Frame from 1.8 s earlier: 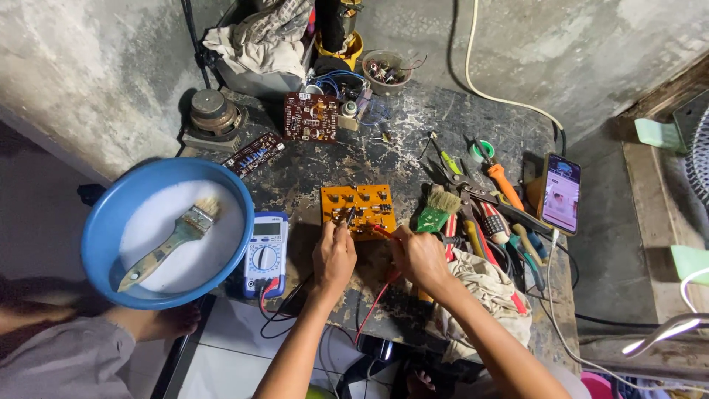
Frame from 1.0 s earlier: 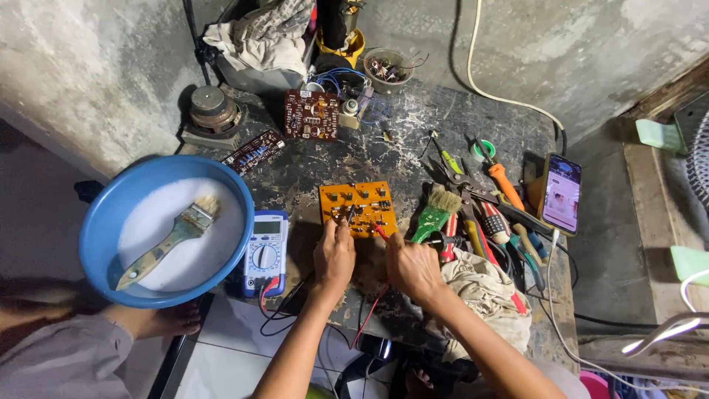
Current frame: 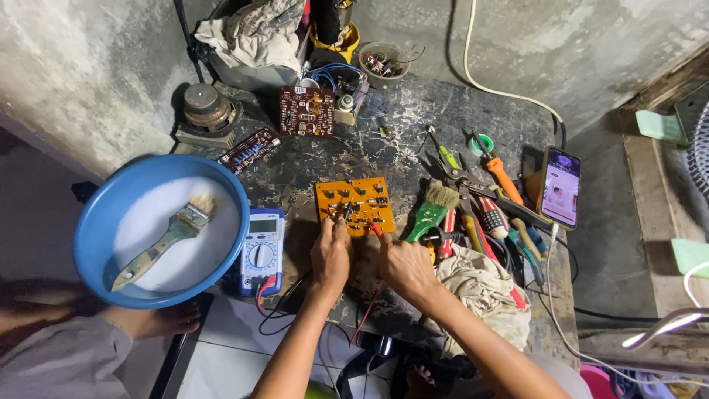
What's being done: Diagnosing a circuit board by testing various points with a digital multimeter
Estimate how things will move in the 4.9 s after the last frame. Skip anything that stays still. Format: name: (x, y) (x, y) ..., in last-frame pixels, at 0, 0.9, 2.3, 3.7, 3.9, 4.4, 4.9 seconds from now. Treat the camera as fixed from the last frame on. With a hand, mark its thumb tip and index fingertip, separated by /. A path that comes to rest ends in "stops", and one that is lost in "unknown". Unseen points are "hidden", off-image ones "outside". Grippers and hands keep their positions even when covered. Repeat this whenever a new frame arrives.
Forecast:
red multimeter probe: (378, 231) (384, 230) (394, 223) (390, 219) (397, 224) (391, 239) (385, 240)
left hand: (343, 224)/(346, 238) (347, 231)/(349, 228) stops
right hand: (387, 252)/(388, 248) (392, 250)/(394, 243) (395, 242)/(402, 240) (395, 239)/(403, 237) (397, 237)/(404, 236) (396, 259)/(401, 255) (393, 264)/(395, 256)

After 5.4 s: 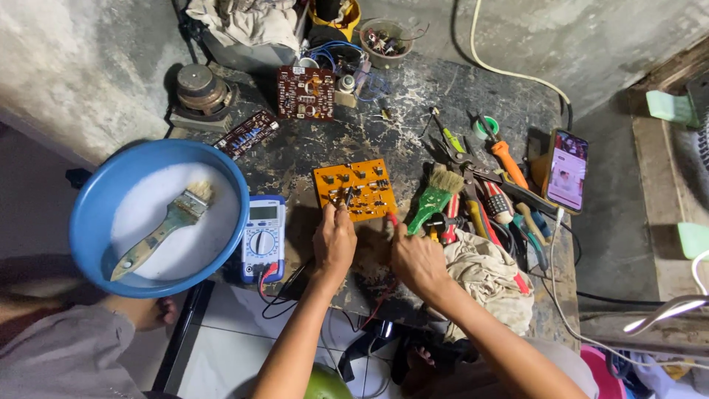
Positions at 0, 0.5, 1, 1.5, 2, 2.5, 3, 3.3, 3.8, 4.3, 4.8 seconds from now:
red multimeter probe: (394, 221) (399, 216) (400, 216) (395, 209) (392, 203) (383, 211) (364, 229) (367, 229) (373, 229) (370, 229) (374, 217)
right hand: (403, 247)/(403, 235) (404, 245)/(405, 237) (406, 243)/(406, 231) (401, 236)/(403, 232) (398, 221)/(406, 225) (388, 233)/(396, 232) (375, 251)/(378, 249) (377, 247)/(381, 249) (386, 254)/(385, 248) (382, 252)/(383, 249) (381, 227)/(384, 226)

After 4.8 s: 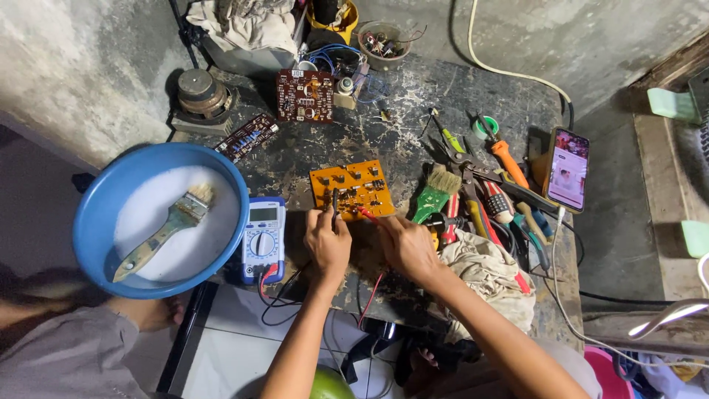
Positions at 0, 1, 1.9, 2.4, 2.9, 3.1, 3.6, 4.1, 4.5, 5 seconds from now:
red multimeter probe: (370, 217) (377, 213) (383, 210) (372, 212) (367, 214) (376, 211) (365, 219) (365, 229) (366, 228) (358, 233)
black multimeter probe: (335, 204) (343, 210) (351, 217) (348, 208) (340, 208) stops
left hand: (337, 217)/(334, 207) (343, 222)/(342, 213) (345, 225)/(347, 225) (342, 220)/(345, 223) (337, 220)/(339, 227) stops
right hand: (377, 227)/(380, 226) (384, 222)/(387, 223) (391, 220)/(399, 218) (379, 222)/(387, 222) (376, 223)/(380, 223) (380, 220)/(383, 221) (373, 227)/(381, 229) (378, 239)/(383, 239) (375, 242)/(384, 241) (374, 254)/(376, 250)

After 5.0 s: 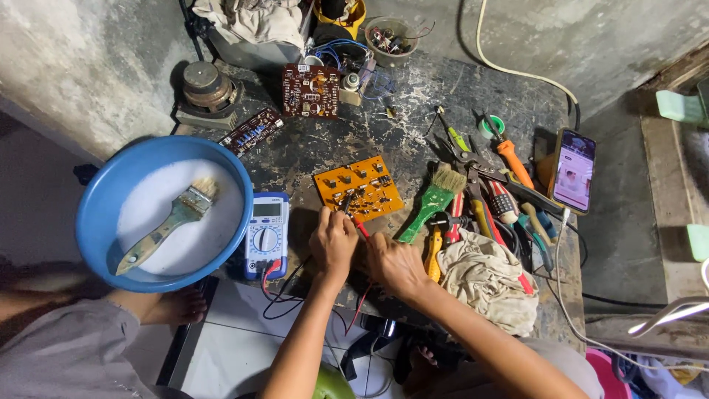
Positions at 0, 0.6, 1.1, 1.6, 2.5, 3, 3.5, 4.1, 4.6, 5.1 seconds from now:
red multimeter probe: (362, 229) (364, 236) (382, 228) (375, 233) (374, 229) (362, 246) (383, 221) (386, 209) (383, 210) (380, 209)
right hand: (378, 251)/(380, 248) (384, 255)/(385, 248) (398, 250)/(396, 242) (389, 254)/(389, 244) (390, 251)/(387, 247) (377, 259)/(375, 252) (395, 239)/(400, 229) (393, 221)/(402, 220) stops

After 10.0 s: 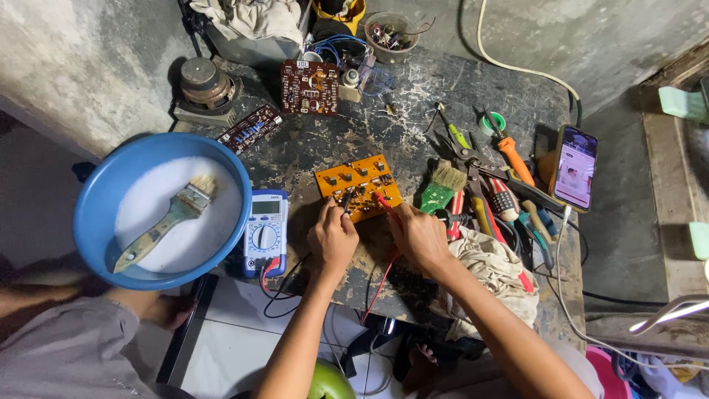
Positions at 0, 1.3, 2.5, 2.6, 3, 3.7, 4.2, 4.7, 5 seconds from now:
red multimeter probe: (385, 205) (373, 210) (371, 215) (371, 214) (366, 207) (364, 214) (366, 218) (377, 212) (371, 216)
right hand: (389, 221)/(398, 217) (379, 226)/(391, 227) (380, 229)/(382, 226) (382, 225)/(384, 223) (372, 218)/(373, 213) (372, 224)/(377, 226) (372, 230)/(377, 230) (383, 227)/(386, 227) (377, 229)/(381, 230)

